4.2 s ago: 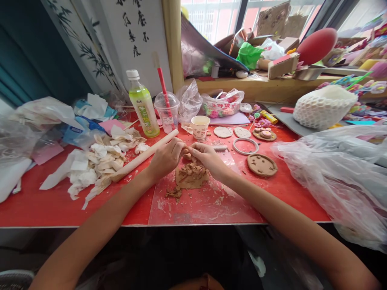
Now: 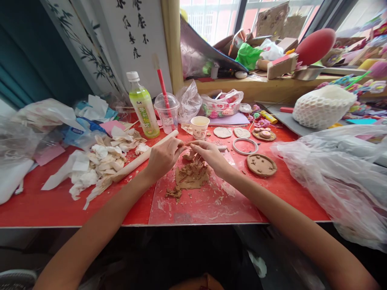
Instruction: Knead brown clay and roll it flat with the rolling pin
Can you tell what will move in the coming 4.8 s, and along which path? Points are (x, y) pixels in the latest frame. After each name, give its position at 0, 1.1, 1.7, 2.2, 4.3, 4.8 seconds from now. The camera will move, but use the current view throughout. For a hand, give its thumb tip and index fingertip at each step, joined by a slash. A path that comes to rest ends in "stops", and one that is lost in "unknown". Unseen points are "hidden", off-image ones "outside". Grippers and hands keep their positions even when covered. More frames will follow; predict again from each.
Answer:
small lump of brown clay: (192, 149) (198, 152) (198, 152) (190, 153) (189, 157) (189, 157)
left hand: (185, 149)/(182, 146) (186, 149)/(182, 147) (187, 151)/(181, 150) (187, 152)/(182, 150) (279, 163)/(268, 161) (282, 164)/(265, 167)
right hand: (191, 145)/(186, 148) (194, 141)/(196, 151) (193, 141)/(192, 152) (189, 151)/(184, 146) (195, 140)/(196, 146) (194, 140)/(195, 147)

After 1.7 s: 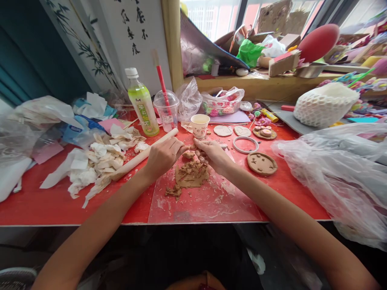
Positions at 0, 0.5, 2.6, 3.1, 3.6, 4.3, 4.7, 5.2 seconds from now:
small lump of brown clay: (198, 151) (190, 151) (189, 155) stops
left hand: (187, 149)/(181, 149) (187, 150)/(182, 148) (280, 162)/(269, 160) (283, 163)/(265, 165) (238, 122)/(233, 124) (198, 145)/(196, 143) (193, 139)/(188, 142) (196, 140)/(190, 139)
right hand: (193, 139)/(192, 151) (189, 149)/(184, 144) (196, 139)/(196, 144) (194, 138)/(195, 145) unknown

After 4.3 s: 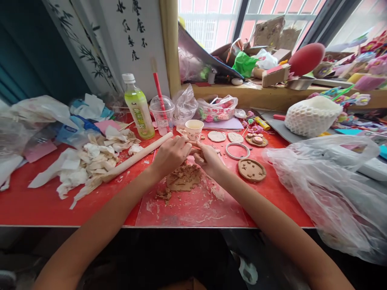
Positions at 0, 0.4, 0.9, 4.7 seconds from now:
left hand: (190, 149)/(188, 148) (184, 144)/(180, 146) (187, 144)/(182, 144) (196, 149)/(189, 147)

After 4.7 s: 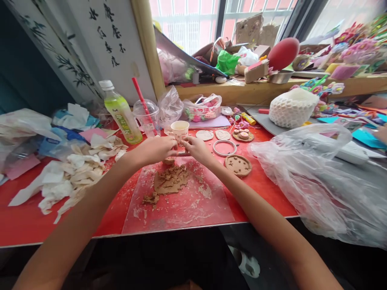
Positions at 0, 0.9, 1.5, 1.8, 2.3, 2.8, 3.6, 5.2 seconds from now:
left hand: (181, 150)/(175, 149) (167, 159)/(165, 158) (163, 152)/(165, 155) (163, 150)/(164, 150) (161, 149)/(164, 149) (162, 149)/(163, 151) (163, 150)/(163, 153) (233, 160)/(233, 162)
right hand: (181, 141)/(182, 147) (171, 164)/(170, 159) (174, 161)/(174, 160) (174, 162)/(173, 161) stops

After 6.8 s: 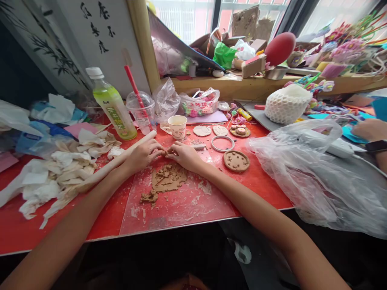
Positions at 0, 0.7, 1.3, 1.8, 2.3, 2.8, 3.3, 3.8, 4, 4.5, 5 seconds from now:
left hand: (162, 150)/(164, 152) (157, 144)/(157, 145) (160, 146)/(162, 144) (160, 147)/(164, 142) (160, 146)/(162, 143) (159, 144)/(159, 146) (160, 146)/(161, 145) (161, 146)/(162, 146) (161, 147)/(163, 146) (162, 147)/(164, 145) (163, 148)/(162, 149)

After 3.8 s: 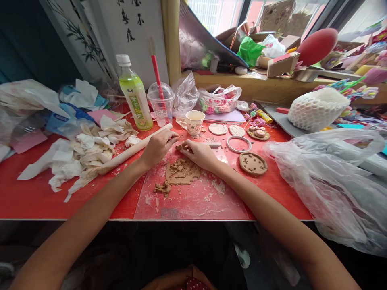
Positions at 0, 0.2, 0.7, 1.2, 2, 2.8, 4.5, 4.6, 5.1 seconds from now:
left hand: (178, 139)/(179, 139) (179, 140)/(180, 139) (179, 140)/(181, 139) (180, 141)/(178, 142) (179, 139)/(180, 138) (181, 143)/(177, 142) (215, 135)/(216, 136) (192, 136)/(193, 136) (177, 145)/(178, 146)
right hand: (182, 151)/(183, 149) (182, 151)/(184, 149) (182, 151)/(183, 149) (183, 151)/(182, 148) (182, 151)/(183, 149) (182, 151)/(184, 150) (180, 141)/(182, 143) (182, 149)/(183, 148) (183, 150)/(184, 148)

